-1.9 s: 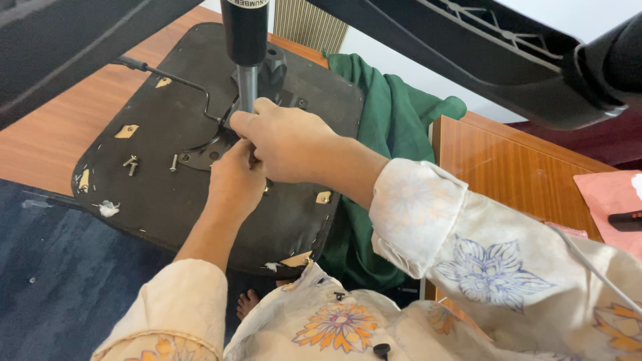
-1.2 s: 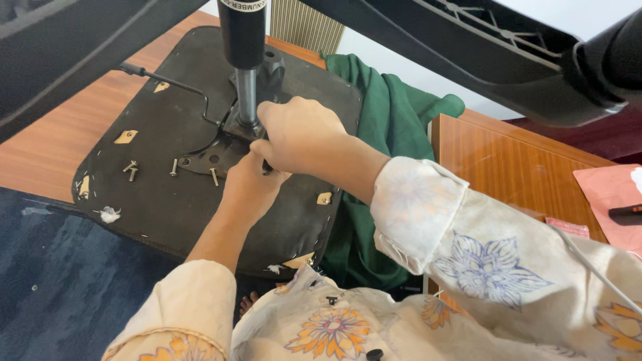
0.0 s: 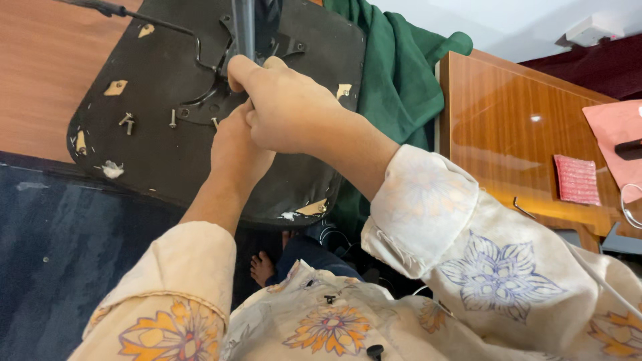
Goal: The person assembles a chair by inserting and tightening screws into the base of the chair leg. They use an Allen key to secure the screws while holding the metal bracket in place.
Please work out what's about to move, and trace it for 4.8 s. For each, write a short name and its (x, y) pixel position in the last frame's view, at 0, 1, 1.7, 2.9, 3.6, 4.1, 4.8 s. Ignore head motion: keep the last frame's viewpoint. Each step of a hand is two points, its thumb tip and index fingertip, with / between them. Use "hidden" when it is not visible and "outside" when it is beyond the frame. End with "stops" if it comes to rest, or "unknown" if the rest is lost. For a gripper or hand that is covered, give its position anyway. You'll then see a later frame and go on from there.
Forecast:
dark Allen key tool: hidden (262, 103) (257, 131) (248, 105) hidden hidden hidden
left hand: (275, 126)/(268, 109) (276, 128)/(270, 121) (276, 131)/(270, 112) (265, 128)/(266, 115) (271, 126)/(262, 114) (267, 123)/(260, 120) (260, 121)/(255, 111)
right hand: (256, 112)/(239, 85) (252, 109)/(257, 87) (263, 129)/(243, 101) (246, 114)/(239, 88) (234, 110)/(253, 88) (228, 107)/(242, 92) (238, 103)/(244, 90)

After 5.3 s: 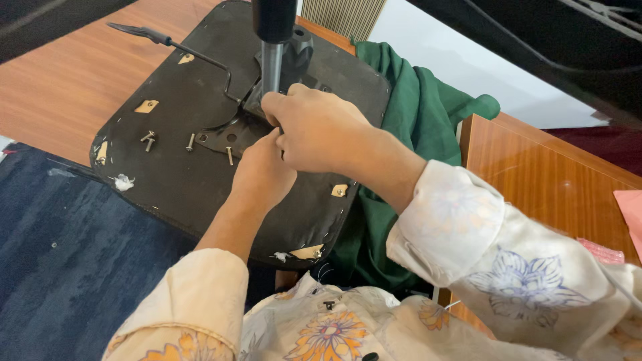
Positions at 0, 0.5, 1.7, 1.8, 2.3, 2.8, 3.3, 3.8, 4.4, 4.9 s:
dark Allen key tool: (282, 151) hidden (267, 149) (266, 149) (278, 138) (279, 155) (282, 158) (283, 152) (281, 146) (280, 146)
left hand: (286, 158)/(287, 140) (289, 152)/(287, 143) (283, 146)/(276, 128) (283, 147)/(276, 135) (286, 144)/(285, 133) (292, 149)/(289, 142) (300, 154)/(291, 141) (292, 150)/(289, 136) stops
right hand: (287, 141)/(280, 124) (272, 138)/(289, 114) (265, 144)/(257, 125) (266, 144)/(259, 123) (282, 144)/(276, 113) (276, 144)/(292, 120) (274, 138)/(289, 112) (285, 142)/(282, 119) (287, 140)/(287, 118) (283, 147)/(278, 124)

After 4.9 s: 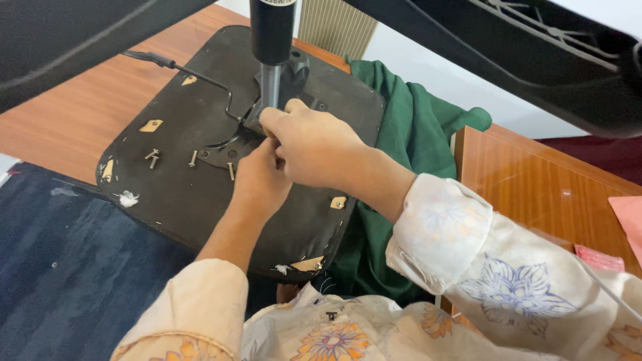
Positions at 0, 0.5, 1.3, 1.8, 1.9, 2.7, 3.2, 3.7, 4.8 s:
left hand: (291, 158)/(285, 145) (294, 159)/(287, 146) (300, 162)/(288, 153) (302, 163)/(286, 154) (305, 165)/(291, 151) (311, 168)/(296, 142) (312, 168)/(302, 142) (318, 168)/(310, 141) (322, 175)/(321, 149)
right hand: (281, 159)/(276, 137) (273, 152)/(258, 133) (273, 144)/(266, 119) (276, 144)/(266, 118) (277, 148)/(267, 119) (284, 152)/(273, 121) (297, 151)/(291, 129) (307, 151)/(302, 115) (302, 159)/(296, 123)

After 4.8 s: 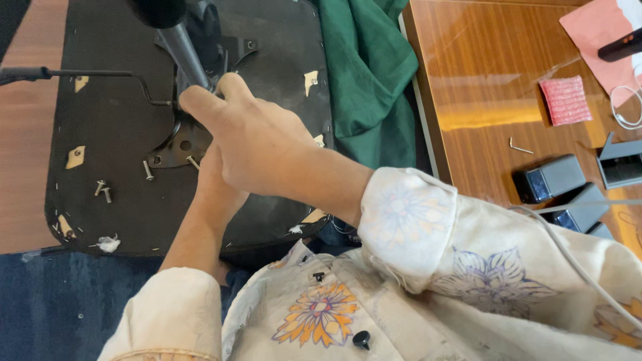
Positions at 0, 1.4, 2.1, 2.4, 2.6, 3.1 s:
left hand: (263, 146)/(250, 115) (264, 140)/(256, 125) (266, 143)/(257, 128) (259, 143)/(254, 132) (262, 144)/(255, 126) (261, 137)/(250, 122)
right hand: (223, 149)/(192, 109) (243, 145)/(214, 95) (241, 145)/(213, 97) (231, 136)/(227, 95) (240, 142)/(223, 98) (227, 138)/(212, 101)

